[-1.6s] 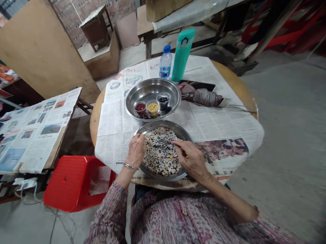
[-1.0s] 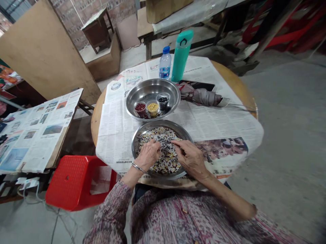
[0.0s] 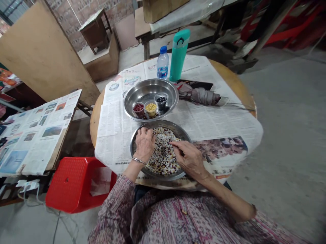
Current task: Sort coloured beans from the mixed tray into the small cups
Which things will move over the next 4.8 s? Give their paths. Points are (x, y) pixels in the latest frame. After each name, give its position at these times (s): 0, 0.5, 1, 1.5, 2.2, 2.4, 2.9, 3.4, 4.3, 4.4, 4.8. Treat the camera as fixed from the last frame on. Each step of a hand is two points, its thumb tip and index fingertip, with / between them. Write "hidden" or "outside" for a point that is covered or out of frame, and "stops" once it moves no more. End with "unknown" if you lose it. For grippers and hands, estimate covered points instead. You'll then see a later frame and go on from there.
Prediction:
left hand: (155, 136)/(154, 132) (163, 141)/(163, 141) (171, 144)/(174, 143) (166, 161)/(171, 163) (168, 142)/(170, 140) (166, 146)/(170, 146) (163, 150)/(169, 147) (158, 142)/(163, 143) (159, 144)/(164, 143) (161, 145)/(166, 143) (164, 147)/(169, 142)
right hand: (175, 147)/(169, 144) (177, 147)/(169, 143) (181, 145)/(173, 138) (179, 145)/(173, 139) (178, 145)/(171, 139) (178, 145)/(171, 139) (177, 146)/(171, 140) stops

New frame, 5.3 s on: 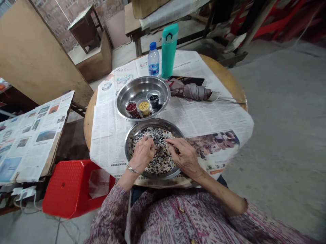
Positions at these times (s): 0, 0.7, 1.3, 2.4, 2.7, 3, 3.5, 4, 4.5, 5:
left hand: (150, 147)/(155, 148) (156, 141)/(160, 143) (152, 152)/(155, 151) (154, 158)/(156, 157) (155, 152)/(155, 143) (158, 148)/(162, 148) (162, 171)/(164, 170) (155, 151)/(157, 151) (155, 142)/(160, 141) (156, 159)/(159, 160)

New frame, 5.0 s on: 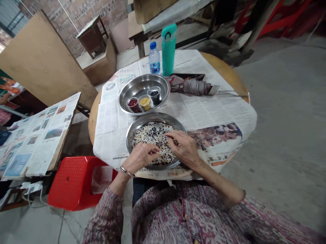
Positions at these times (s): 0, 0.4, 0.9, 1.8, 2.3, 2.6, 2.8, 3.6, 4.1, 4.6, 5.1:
left hand: (156, 151)/(158, 151) (155, 139)/(157, 134) (155, 150)/(159, 151) (147, 141)/(151, 142) (157, 133)/(161, 131) (151, 132)/(155, 133) (145, 142)/(149, 143) (149, 146)/(152, 145) (148, 135)/(152, 134) (149, 141)/(152, 143) (152, 137)/(156, 134)

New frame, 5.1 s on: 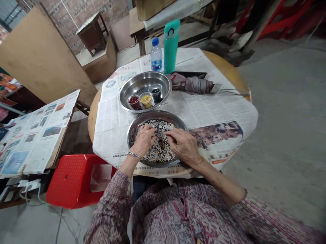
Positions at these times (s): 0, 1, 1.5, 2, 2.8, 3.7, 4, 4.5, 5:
left hand: (153, 135)/(157, 131) (146, 135)/(148, 132) (167, 155)/(170, 153) (163, 151)/(166, 152) (147, 130)/(149, 129) (172, 156)/(174, 152) (163, 137)/(166, 136) (154, 155)/(151, 145) (157, 136)/(160, 131)
right hand: (170, 136)/(164, 135) (170, 136)/(164, 135) (172, 136)/(164, 134) (171, 137)/(164, 134) (170, 136)/(164, 135) (174, 133)/(166, 130) stops

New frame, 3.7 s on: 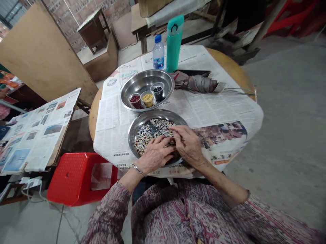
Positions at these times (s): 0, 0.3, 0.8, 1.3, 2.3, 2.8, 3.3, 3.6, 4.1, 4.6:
small red bean: hidden hidden hidden hidden hidden hidden hidden (153, 132) (134, 100) (132, 101)
left hand: (173, 155)/(175, 151) (164, 137)/(168, 135) (155, 155)/(152, 144) (158, 135)/(161, 130) (145, 149)/(146, 155) (145, 148)/(148, 149) (146, 149)/(149, 151) stops
right hand: (175, 133)/(167, 129) (174, 133)/(167, 128) (172, 133)/(166, 129) (172, 133)/(166, 130) (154, 142)/(152, 146) (146, 135)/(144, 131) (161, 133)/(158, 133) (156, 132)/(151, 134) (134, 100)/(133, 102) (133, 99)/(132, 100)

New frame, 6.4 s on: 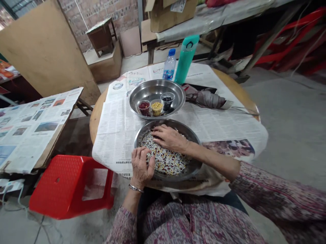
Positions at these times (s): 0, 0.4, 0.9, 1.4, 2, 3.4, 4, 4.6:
left hand: (152, 156)/(153, 153) (152, 156)/(154, 155) (151, 156)/(154, 156) (150, 156)/(150, 150) (151, 156)/(152, 152) (151, 156)/(152, 153) (150, 155)/(153, 154) (157, 158)/(156, 162)
right hand: (155, 139)/(152, 137) (166, 166)/(164, 168) (171, 141)/(166, 140) (151, 163)/(149, 163) (179, 152)/(176, 147) (156, 158)/(154, 157) (168, 150)/(166, 150) (171, 143)/(167, 144)

